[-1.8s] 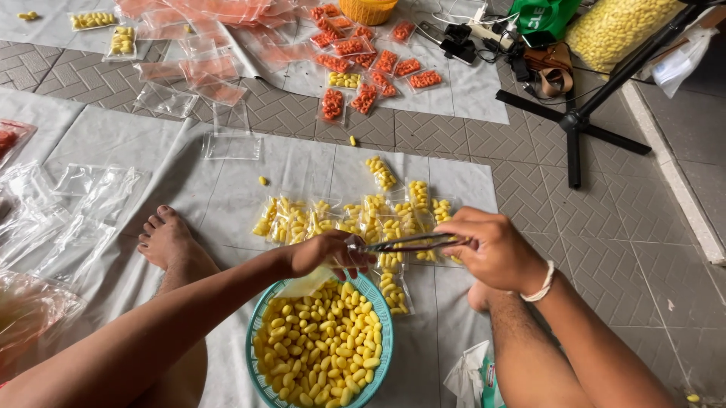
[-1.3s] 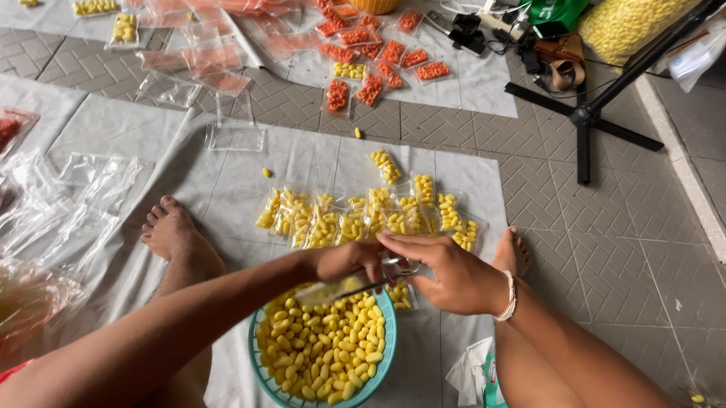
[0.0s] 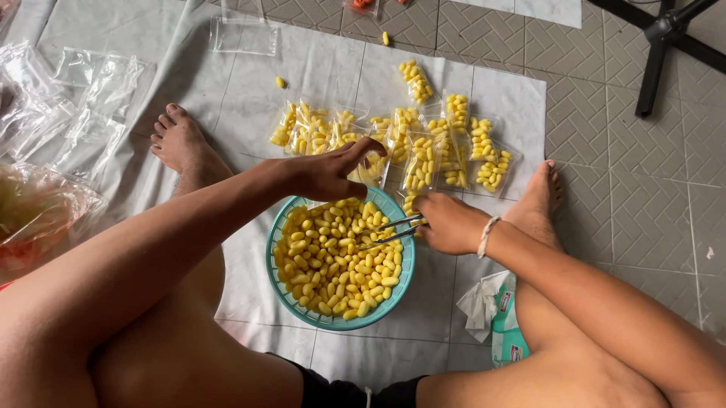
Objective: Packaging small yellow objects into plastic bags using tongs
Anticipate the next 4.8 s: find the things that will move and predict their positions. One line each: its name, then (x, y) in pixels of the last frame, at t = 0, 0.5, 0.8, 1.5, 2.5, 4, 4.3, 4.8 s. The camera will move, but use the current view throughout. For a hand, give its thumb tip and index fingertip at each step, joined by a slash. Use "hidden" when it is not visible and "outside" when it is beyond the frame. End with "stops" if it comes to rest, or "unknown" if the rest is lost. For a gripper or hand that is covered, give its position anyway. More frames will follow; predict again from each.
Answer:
metal tongs: (397, 229) (386, 222) (387, 221) (442, 183) (432, 143) (397, 208) (397, 199) (490, 112)
clear plastic bag: (365, 170) (341, 200) (342, 198) (344, 193) (390, 128) (384, 107) (380, 109) (370, 85)
small yellow oval piece: hidden hidden hidden (374, 186) (367, 122) (342, 116) (340, 121) (333, 106)
small yellow oval piece: hidden hidden hidden hidden hidden (372, 209) (367, 201) (432, 88)
left hand: (367, 196)/(381, 155) (350, 212)/(367, 171) (348, 211)/(371, 166) (333, 212)/(369, 180) (352, 91)/(351, 98) (332, 107)/(338, 97) (337, 102)/(337, 100) (325, 85)/(326, 88)
right hand: (414, 232)/(413, 212) (399, 231)/(416, 221) (402, 228)/(416, 218) (462, 191)/(452, 174) (446, 159)/(451, 143) (404, 220)/(414, 207) (408, 206)/(412, 205) (502, 131)/(511, 114)

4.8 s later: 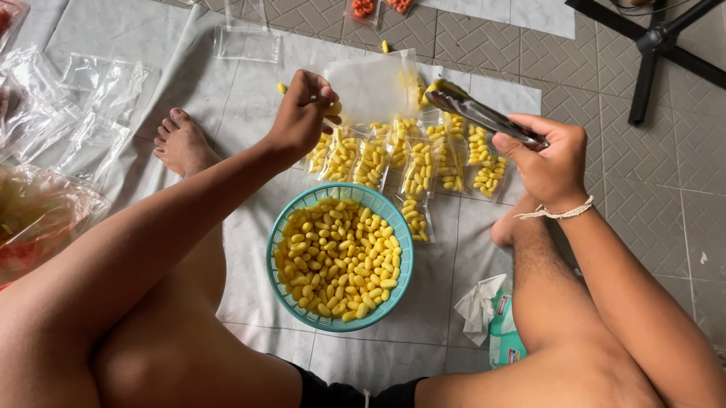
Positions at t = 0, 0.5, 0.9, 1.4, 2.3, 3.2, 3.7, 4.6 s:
metal tongs: (485, 116) (489, 109) (482, 118) (487, 113) (476, 145) (456, 145) (448, 148) (446, 147)
clear plastic bag: (370, 88) (373, 91) (373, 97) (375, 96) (387, 126) (400, 130) (414, 140) (409, 139)
small yellow oval piece: (334, 109) (335, 111) (334, 113) (337, 114) (344, 127) hidden hidden hidden
small yellow oval piece: (430, 92) (432, 81) (425, 92) (431, 86) (411, 139) (395, 135) (388, 136) (382, 131)
left hand: (327, 88)/(328, 91) (329, 88)/(331, 94) (331, 90)/(332, 94) (333, 90)/(335, 94) (347, 101)/(349, 106) (370, 129)/(366, 115) (382, 141)/(378, 129) (378, 144)/(374, 132)
right hand: (497, 134)/(506, 117) (498, 133)/(508, 116) (492, 142)/(502, 122) (500, 139)/(507, 122) (490, 160)/(494, 133) (468, 163)/(472, 137) stops

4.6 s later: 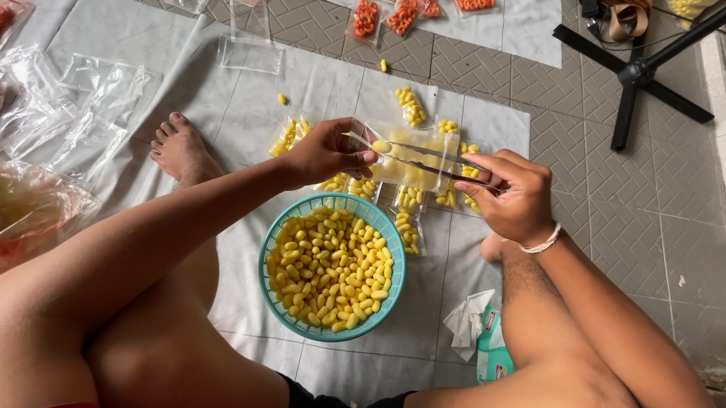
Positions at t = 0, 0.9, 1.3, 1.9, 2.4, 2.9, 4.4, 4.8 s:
metal tongs: (442, 164) (440, 173) (433, 176) (452, 187) (365, 226) (393, 202) (462, 160) (450, 163)
clear plastic bag: (406, 155) (410, 163) (406, 164) (375, 116) (379, 126) (370, 131) (388, 143) (394, 150)
small yellow oval piece: hidden hidden hidden hidden hidden hidden (402, 141) (385, 144)
left hand: (376, 159)/(373, 147) (378, 154)/(377, 149) (377, 153)/(376, 146) (343, 110)/(337, 107) (342, 121)/(340, 114) (340, 126)/(337, 118) (361, 134)/(357, 126) (364, 141)/(361, 135)
right hand: (461, 180)/(467, 157) (456, 186)/(459, 164) (450, 193)/(451, 170) (452, 204)/(455, 182) (375, 239)/(381, 221) (400, 217)/(407, 203) (478, 175)/(482, 159) (463, 177)/(468, 159)

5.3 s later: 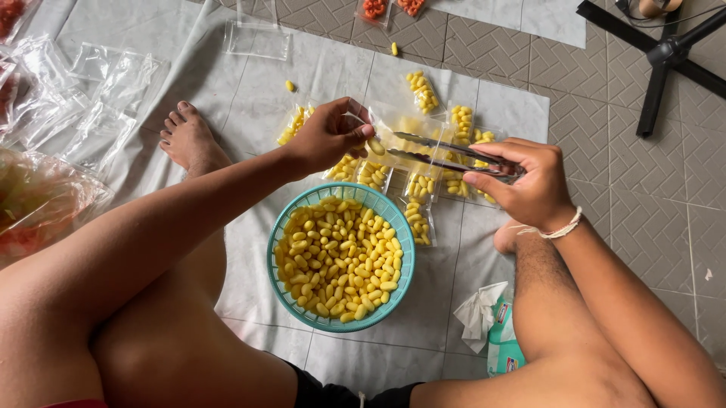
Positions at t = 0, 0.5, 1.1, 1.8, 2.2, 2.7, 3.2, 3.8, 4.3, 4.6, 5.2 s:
metal tongs: (454, 154) (462, 156) (458, 153) (457, 147) (460, 145) (460, 148) (459, 150) (461, 144) (464, 147) (454, 154) (469, 140)
clear plastic bag: (408, 138) (406, 137) (406, 138) (418, 138) (422, 136) (420, 137) (421, 146) (419, 134) (417, 135) (419, 148) (364, 104)
small yellow oval piece: (377, 146) (374, 145) (380, 140) (390, 122) (390, 120) (387, 128) hidden hidden hidden hidden hidden
left hand: (375, 130)/(372, 125) (374, 130)/(372, 124) (373, 127)/(369, 121) (378, 124)/(375, 121) (379, 121)/(382, 125) (379, 118)/(382, 121) (388, 130)/(387, 135) (381, 118)/(384, 123) (382, 120)/(381, 128) (388, 132)/(389, 136) (329, 86)/(331, 91)
right hand: (465, 172)/(471, 151) (472, 172)/(475, 150) (470, 169)/(479, 151) (466, 164)/(477, 144) (470, 160)/(480, 142) (473, 164)/(481, 146) (474, 163)/(482, 145) (471, 157)/(485, 139) (469, 162)/(481, 143) (467, 164)/(476, 149) (480, 156)/(487, 142)

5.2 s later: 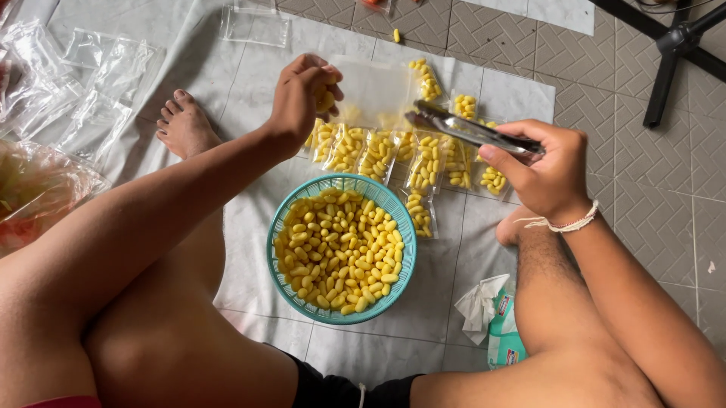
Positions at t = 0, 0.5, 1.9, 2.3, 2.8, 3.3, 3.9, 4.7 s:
metal tongs: (474, 130) (429, 180) (479, 126) (466, 128) (452, 123) (459, 122) (464, 125) (463, 134)
clear plastic bag: (365, 93) (356, 90) (361, 97) (383, 113) (408, 118) (399, 108) (408, 114) (411, 116)
small yellow oval piece: hidden hidden (411, 109) (391, 111) (378, 96) (376, 90) (379, 94) (384, 98)
left hand: (330, 74)/(332, 79) (312, 73)/(318, 77) (319, 80)/(326, 87) (343, 87)/(351, 96) (381, 97)/(371, 108) (374, 86)/(371, 99) (385, 100)/(377, 113) (386, 102)/(382, 110)
right hand: (485, 148)/(493, 133) (438, 190)/(444, 174) (492, 141)/(506, 124) (474, 146)/(484, 126) (461, 142)/(474, 123) (468, 140)/(483, 124) (471, 142)/(485, 130) (468, 149)/(484, 133)

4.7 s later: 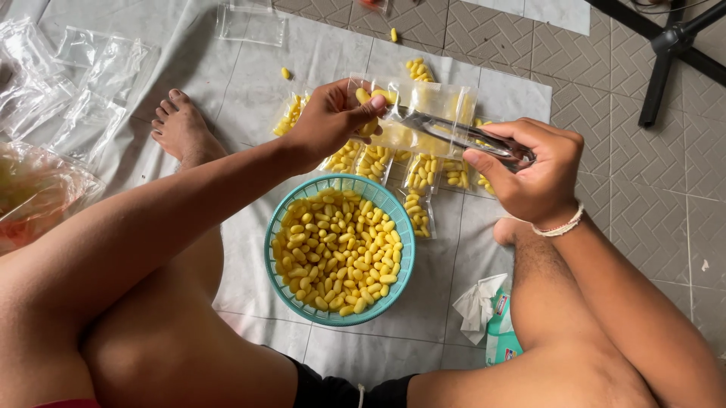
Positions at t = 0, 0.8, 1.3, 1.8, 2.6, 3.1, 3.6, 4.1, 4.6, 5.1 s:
metal tongs: (463, 134) (476, 130) (476, 135) (496, 127) (467, 137) (434, 198) (374, 246) stops
clear plastic bag: (411, 116) (412, 121) (416, 137) (395, 105) (408, 118) (361, 54) (415, 174) (415, 157) (441, 138) (436, 145)
small yellow oval piece: (383, 97) (382, 101) hidden hidden (363, 93) (311, 49) (381, 145) hidden hidden hidden
left hand: (385, 101)/(381, 109) (386, 104)/(381, 106) (392, 116)/(389, 115) (374, 86)/(374, 93) (390, 105)/(387, 107) (337, 53)/(329, 52) (403, 161)/(394, 162) (367, 186)/(348, 169) (178, 94)/(177, 112) (177, 97)/(173, 106)
right hand: (468, 149)/(484, 133) (482, 144)/(498, 132) (473, 146)/(485, 139) (499, 144)/(513, 128) (469, 150)/(477, 140) (443, 206)/(444, 189) (389, 251)/(379, 198) (420, 150)/(398, 163) (458, 134)/(442, 142) (451, 139)/(435, 152)

